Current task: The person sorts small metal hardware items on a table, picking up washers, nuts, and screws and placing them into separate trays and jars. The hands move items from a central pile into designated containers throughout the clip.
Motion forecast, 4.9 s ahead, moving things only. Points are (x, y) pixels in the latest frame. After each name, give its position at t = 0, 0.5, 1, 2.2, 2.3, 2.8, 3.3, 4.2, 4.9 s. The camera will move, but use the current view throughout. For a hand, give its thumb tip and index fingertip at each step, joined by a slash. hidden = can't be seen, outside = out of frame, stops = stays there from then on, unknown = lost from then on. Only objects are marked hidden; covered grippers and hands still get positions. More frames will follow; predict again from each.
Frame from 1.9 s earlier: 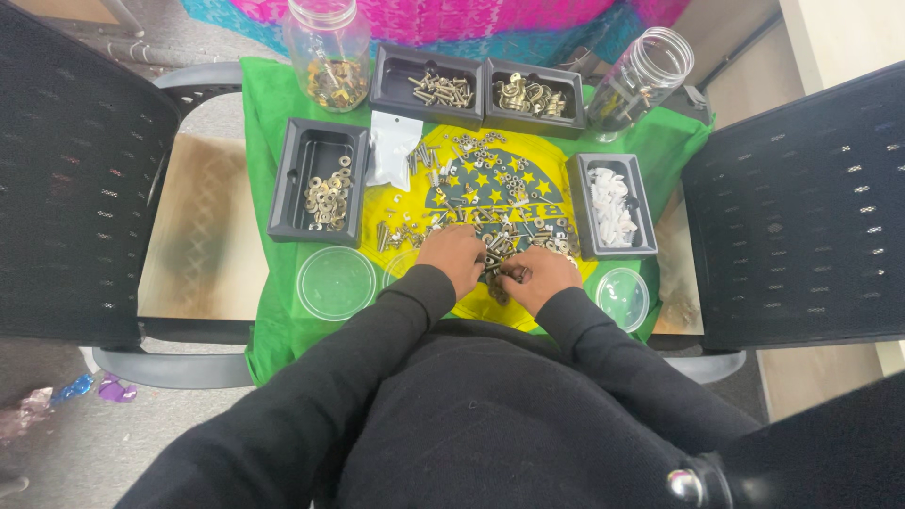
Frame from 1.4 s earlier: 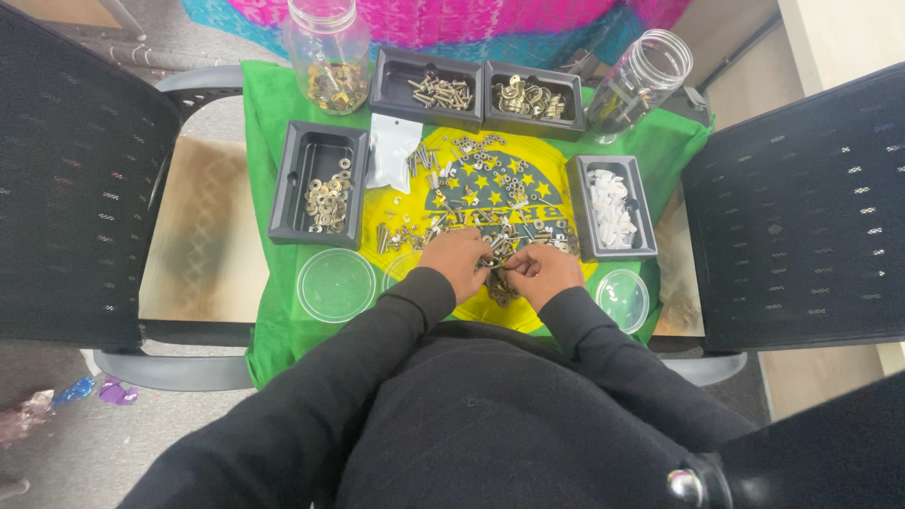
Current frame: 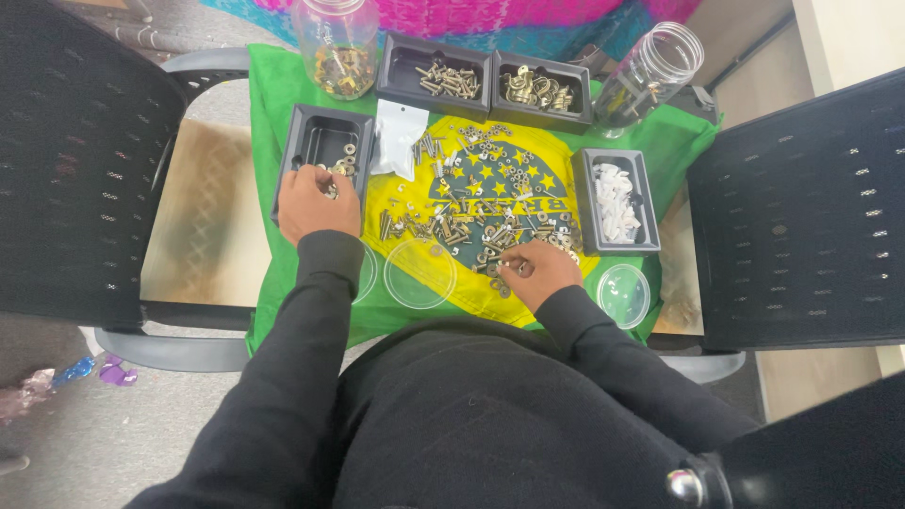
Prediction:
left hand: (338, 176)/(330, 183) (421, 220)/(414, 220) (426, 252)/(426, 239) (429, 222)/(422, 221) (427, 219)/(420, 217) (461, 252)/(446, 246) (446, 247)/(440, 247) (347, 164)/(333, 160) (441, 261)/(435, 248)
right hand: (501, 270)/(504, 260) (463, 259)/(465, 253) (478, 262)/(478, 254) (644, 223)/(652, 219) (647, 226)/(653, 223) (601, 228)/(605, 217) (487, 265)/(483, 250) (468, 288)/(468, 265) (472, 268)/(471, 243)

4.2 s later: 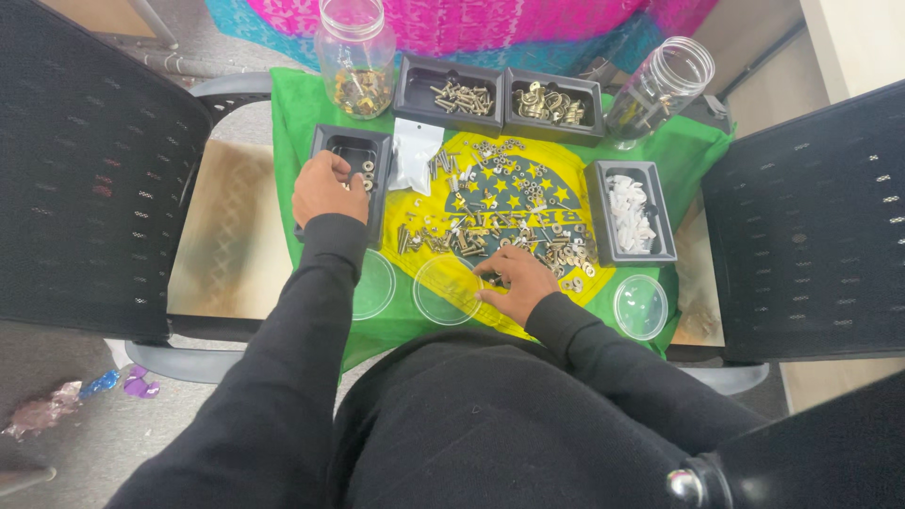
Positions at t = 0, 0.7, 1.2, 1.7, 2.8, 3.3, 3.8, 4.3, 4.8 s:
left hand: (359, 177)/(345, 174) (451, 271)/(445, 258) (451, 273)/(445, 261) (452, 273)/(446, 262) (449, 277)/(445, 262) (450, 278)/(445, 262) (450, 275)/(444, 259) (450, 271)/(445, 258) (406, 238)/(381, 196)
right hand: (478, 296)/(478, 274) (482, 277)/(481, 252) (482, 260)/(485, 249) (488, 256)/(489, 248) (508, 102)/(502, 103) (443, 175)/(428, 150) (468, 199)/(460, 184) (475, 230)/(478, 223) (477, 238)/(481, 231)

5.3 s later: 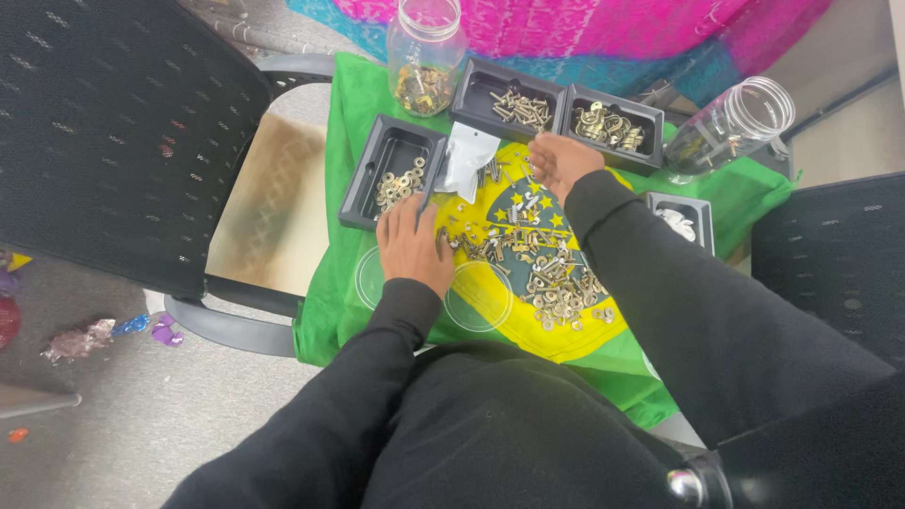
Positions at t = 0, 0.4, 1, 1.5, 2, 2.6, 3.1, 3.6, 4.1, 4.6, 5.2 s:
left hand: (441, 241)/(433, 208) (468, 258)/(473, 244) (481, 279)/(485, 273) (482, 280)/(483, 274) (479, 279)/(482, 272) (498, 246)/(491, 232) (480, 145)/(471, 146) (434, 3)/(423, 5) (430, 19)/(412, 4) (493, 231)/(496, 215) (481, 174)/(474, 172)
right hand: (542, 138)/(538, 135) (548, 171)/(548, 166) (546, 257)/(552, 249) (542, 250)/(547, 250) (540, 254)/(547, 253) (511, 258)/(514, 254) (525, 271)/(529, 260) (530, 269)/(533, 262) (528, 267)/(534, 257) (520, 259)/(525, 255) (518, 269)/(523, 254)

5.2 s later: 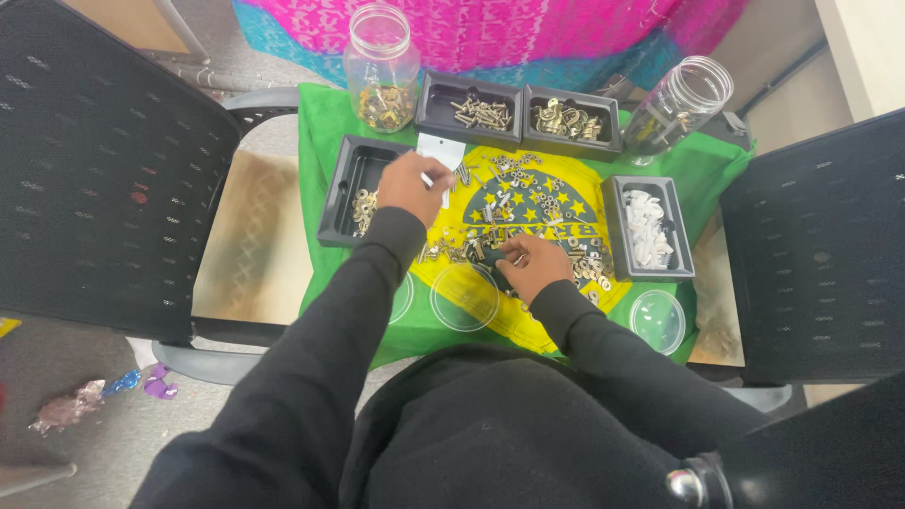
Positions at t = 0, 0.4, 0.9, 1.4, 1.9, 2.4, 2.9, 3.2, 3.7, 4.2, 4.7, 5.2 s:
small brass hardware piece: hidden hidden hidden hidden hidden hidden hidden hidden (486, 225) (444, 144) outside hidden
left hand: (452, 178)/(445, 177) (388, 51)/(383, 45) (378, 17)/(375, 13) (453, 158)/(450, 149) (482, 234)/(478, 229) (410, 90)/(408, 85) outside (395, 7)/(386, 2) (485, 228)/(483, 222) (437, 138)/(438, 136) outside (366, 3)/(359, 2)
right hand: (501, 265)/(504, 250) (504, 261)/(505, 252) (505, 260)/(508, 253) (501, 261)/(506, 255) (490, 247)/(495, 238) (479, 257)/(488, 251) (487, 260)/(490, 256) (488, 252)/(491, 243) (491, 235)/(491, 228) (487, 275)/(487, 260) (489, 276)/(489, 267) (490, 275)/(490, 267)

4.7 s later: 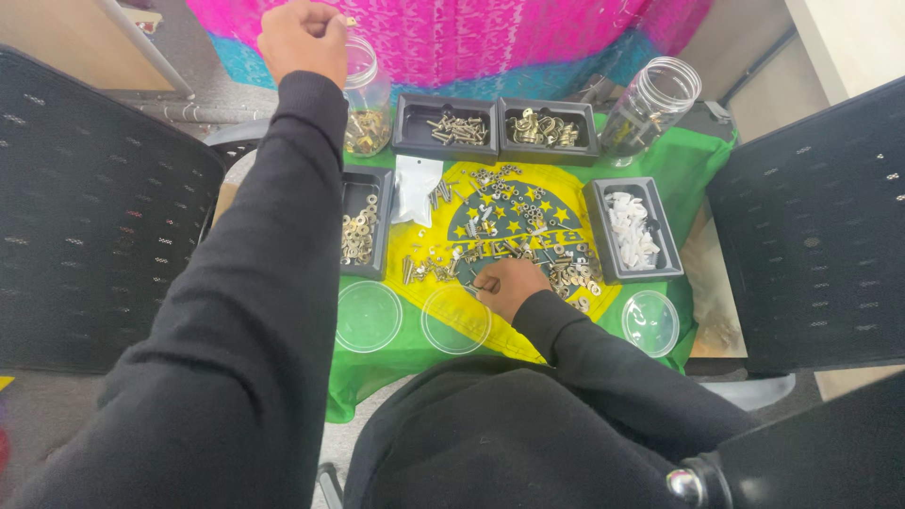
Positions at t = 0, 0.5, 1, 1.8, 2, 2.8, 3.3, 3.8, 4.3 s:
left hand: (338, 17)/(335, 19) (327, 40)/(320, 40) (479, 254)/(477, 246) (476, 320)/(469, 306) (479, 327)/(471, 310) (482, 325)/(470, 312) (482, 323)/(470, 313) (486, 314)/(473, 312) (507, 254)/(499, 255)
right hand: (480, 295)/(480, 286) (481, 294)/(481, 285) (474, 276)/(478, 269) (510, 203)/(511, 196) (509, 153)/(514, 139) (544, 257)/(547, 244) (528, 258)/(533, 245) (521, 253)/(527, 245) (518, 247)/(522, 239)

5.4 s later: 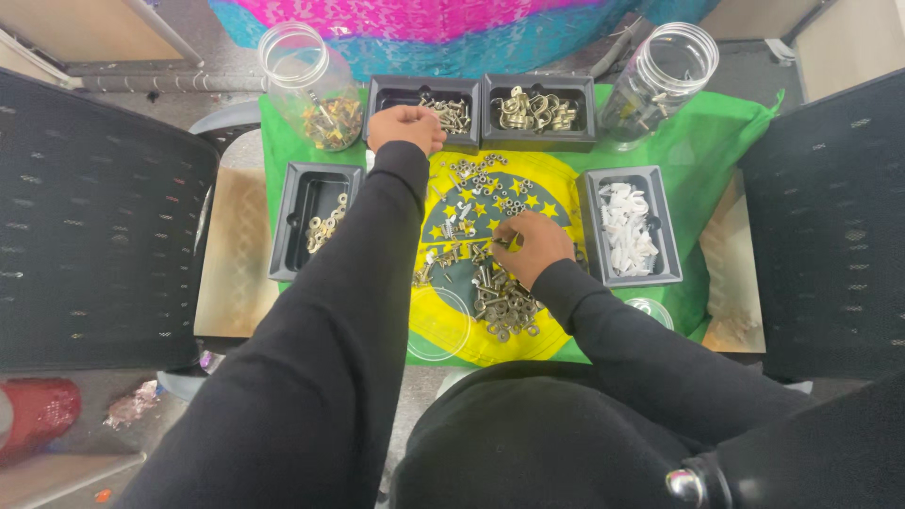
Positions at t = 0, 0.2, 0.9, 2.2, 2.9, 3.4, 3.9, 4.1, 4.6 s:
small clear round plastic lid: (648, 315) (648, 315) (648, 315) (648, 315) (648, 315) (637, 333) (606, 335) (606, 334) (610, 327)
left hand: (432, 115)/(434, 115) (428, 108)/(424, 104) (494, 246)/(492, 240) (479, 279)/(478, 273) (470, 280)/(469, 272) stops
right hand: (494, 249)/(501, 238) (509, 233)/(514, 220) (524, 223)/(528, 221) (530, 228)/(539, 223) (620, 321)/(620, 310) (650, 318)/(668, 305) (635, 317)/(642, 307) (612, 330)/(614, 320) (616, 321)/(614, 309)

